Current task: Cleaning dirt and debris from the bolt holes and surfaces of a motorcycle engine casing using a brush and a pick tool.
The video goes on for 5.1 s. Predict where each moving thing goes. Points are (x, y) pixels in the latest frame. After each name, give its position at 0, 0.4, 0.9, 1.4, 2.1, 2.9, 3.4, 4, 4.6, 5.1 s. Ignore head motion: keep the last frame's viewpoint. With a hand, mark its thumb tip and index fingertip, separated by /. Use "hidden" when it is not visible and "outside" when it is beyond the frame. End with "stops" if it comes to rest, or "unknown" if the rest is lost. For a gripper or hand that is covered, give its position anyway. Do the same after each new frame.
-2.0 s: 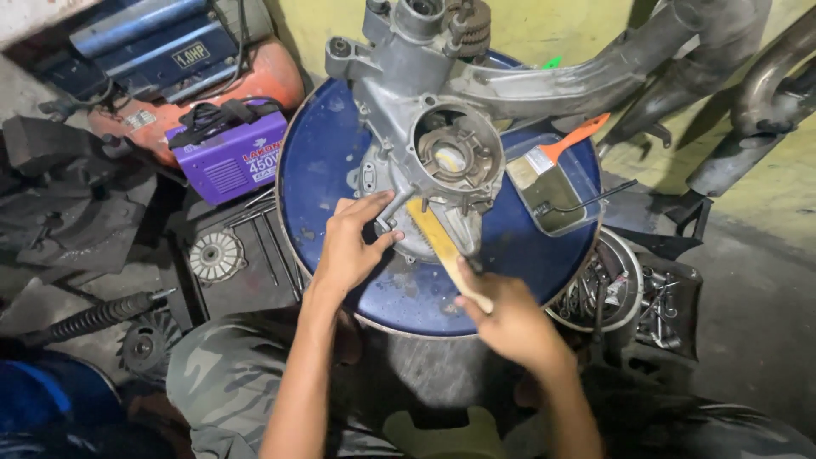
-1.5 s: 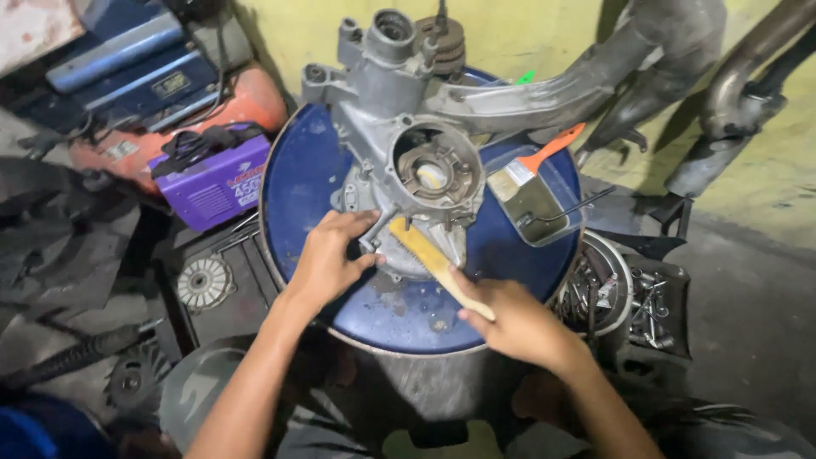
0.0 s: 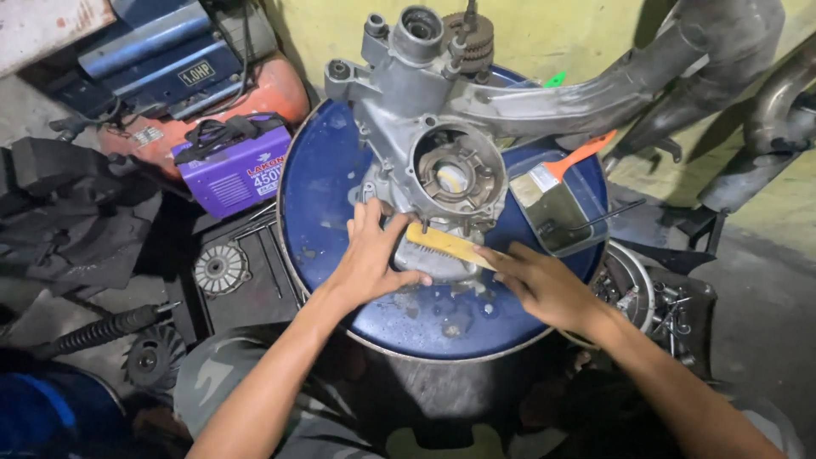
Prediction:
left hand: (428, 284)/(415, 224) (429, 248)/(415, 224) (425, 245)/(417, 225) (424, 241)/(418, 219) (425, 259)/(418, 229) (408, 263)/(420, 230) (404, 257)/(415, 233) (429, 253)/(422, 224) (452, 262)/(425, 229) (448, 289)/(422, 228)
right hand: (503, 278)/(475, 255) (497, 276)/(473, 251) (503, 269)/(478, 250) (486, 293)/(465, 268) (487, 303)/(470, 273) (490, 302)/(471, 275) (501, 286)/(479, 266) (502, 277)/(477, 253) (467, 275)/(477, 247) (446, 298)/(479, 254)

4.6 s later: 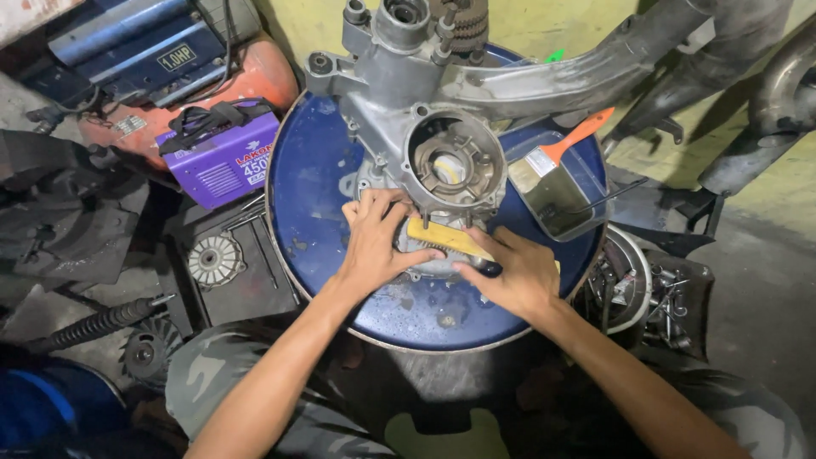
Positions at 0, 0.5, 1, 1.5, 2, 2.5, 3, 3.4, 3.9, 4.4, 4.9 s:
yellow wooden wire brush: (478, 247) (479, 247) (470, 269) (491, 262) (469, 254) (470, 255) (479, 253) (455, 251) (479, 247) (473, 271) (488, 261)
left hand: (445, 254)/(416, 220) (442, 282)/(414, 219) (435, 283)/(413, 233) (441, 274)/(415, 233) (418, 239)/(417, 233) (420, 245)/(416, 232) (395, 254)/(397, 225) (387, 256)/(389, 225) (384, 264)/(390, 232) (395, 264)/(391, 226) (393, 260)/(397, 226)
right hand: (461, 266)/(471, 237) (441, 289)/(474, 243) (444, 288)/(465, 268) (477, 283)/(477, 236) (488, 273)/(484, 242) (493, 278)/(487, 255) (501, 280)/(497, 258) (474, 278)/(469, 254) (510, 273)/(494, 249) (502, 291)/(483, 268) (515, 287)/(505, 269)

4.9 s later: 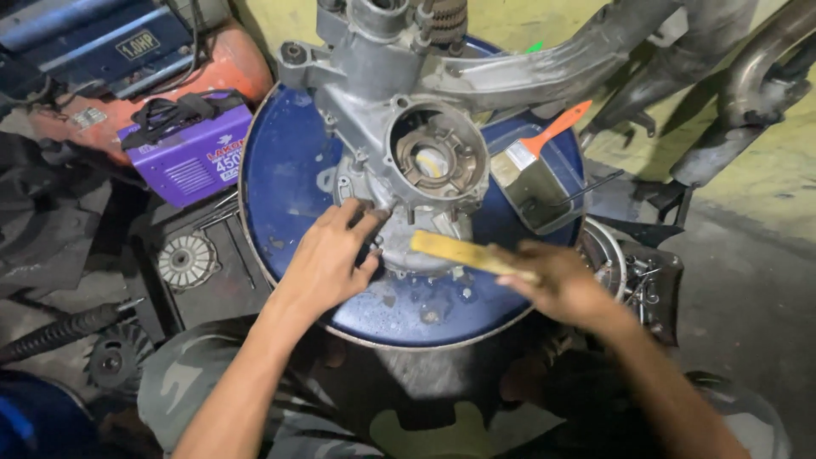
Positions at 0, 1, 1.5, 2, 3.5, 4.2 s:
yellow wooden wire brush: (474, 256) (462, 266) (483, 240) (481, 246) (585, 188) (584, 184)
left hand: (378, 257)/(382, 223) (371, 247)/(402, 225) (373, 252)/(398, 225) (376, 260)/(397, 231) (380, 259)/(395, 237) (378, 251)/(379, 234)
right hand: (501, 282)/(491, 264) (497, 286)/(473, 264) (517, 268)/(493, 239) (518, 269)/(489, 239) (625, 215)/(618, 187) (615, 210)/(614, 186)

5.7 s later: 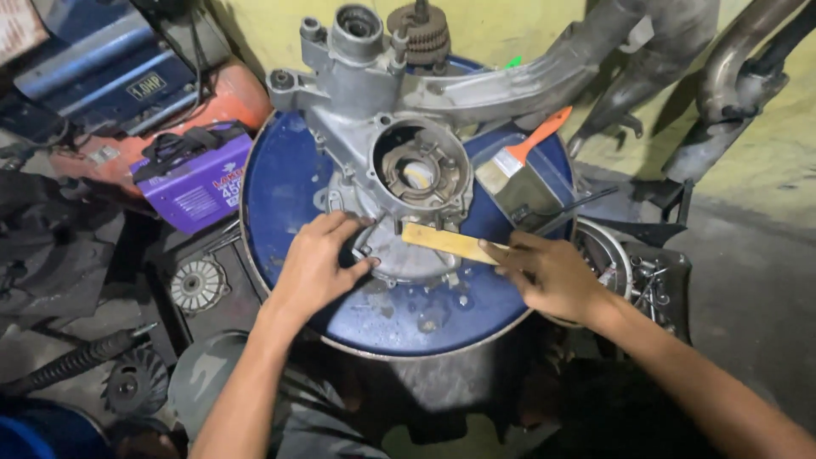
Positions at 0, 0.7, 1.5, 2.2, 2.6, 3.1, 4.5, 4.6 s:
yellow wooden wire brush: (464, 246) (479, 239) (458, 231) (424, 208) (417, 214) (415, 212) (440, 224) (451, 239)
left hand: (376, 265)/(370, 229) (370, 262)/(383, 244) stops
right hand: (502, 271)/(479, 257) (521, 256)/(493, 238) (480, 232)/(481, 199) (434, 204)/(453, 194) (426, 212)/(440, 200) (423, 214)/(437, 202) (442, 218)/(463, 216) (451, 234)/(481, 243)

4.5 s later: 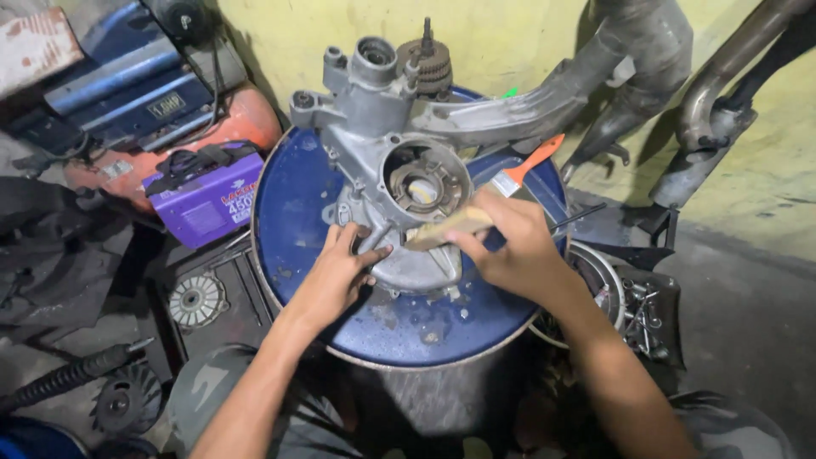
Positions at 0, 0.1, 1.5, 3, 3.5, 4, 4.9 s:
yellow wooden wire brush: (454, 227) (465, 240) (561, 193) (545, 185) stops
orange-handled paintbrush: (516, 175) (516, 175) (516, 175) (518, 169) (530, 165) (524, 170) (547, 172)
left hand: (373, 280)/(390, 252) (374, 280)/(388, 255) (386, 242)/(373, 220) (371, 254)/(360, 242) stops
right hand: (451, 227)/(471, 224) (460, 240)/(488, 249) (606, 187)/(594, 175) (550, 163)/(565, 139) (577, 152)/(573, 137) (535, 173)/(531, 164) (577, 164)/(576, 156)

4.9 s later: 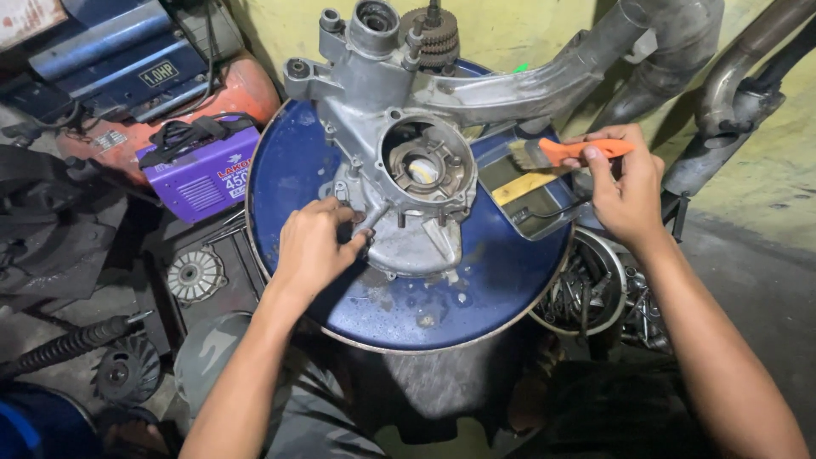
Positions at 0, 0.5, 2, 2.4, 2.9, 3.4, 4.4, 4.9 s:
orange-handled paintbrush: (561, 152) (547, 169) (433, 235) (427, 239) (416, 284) (425, 264) (405, 279) (449, 238)
left hand: (362, 238)/(354, 225) (361, 237)/(354, 225) (359, 254)/(356, 229) (365, 257)/(359, 230) (370, 257)/(360, 228) (371, 259)/(360, 225) (365, 265)/(362, 220) (377, 269)/(362, 216)
right hand: (587, 146)/(586, 137) (567, 158)/(566, 152) (448, 232)/(456, 219) (439, 240)/(447, 229) (418, 314)/(412, 306) (426, 291)/(418, 286) (408, 311)/(406, 312) (472, 265)/(471, 261)

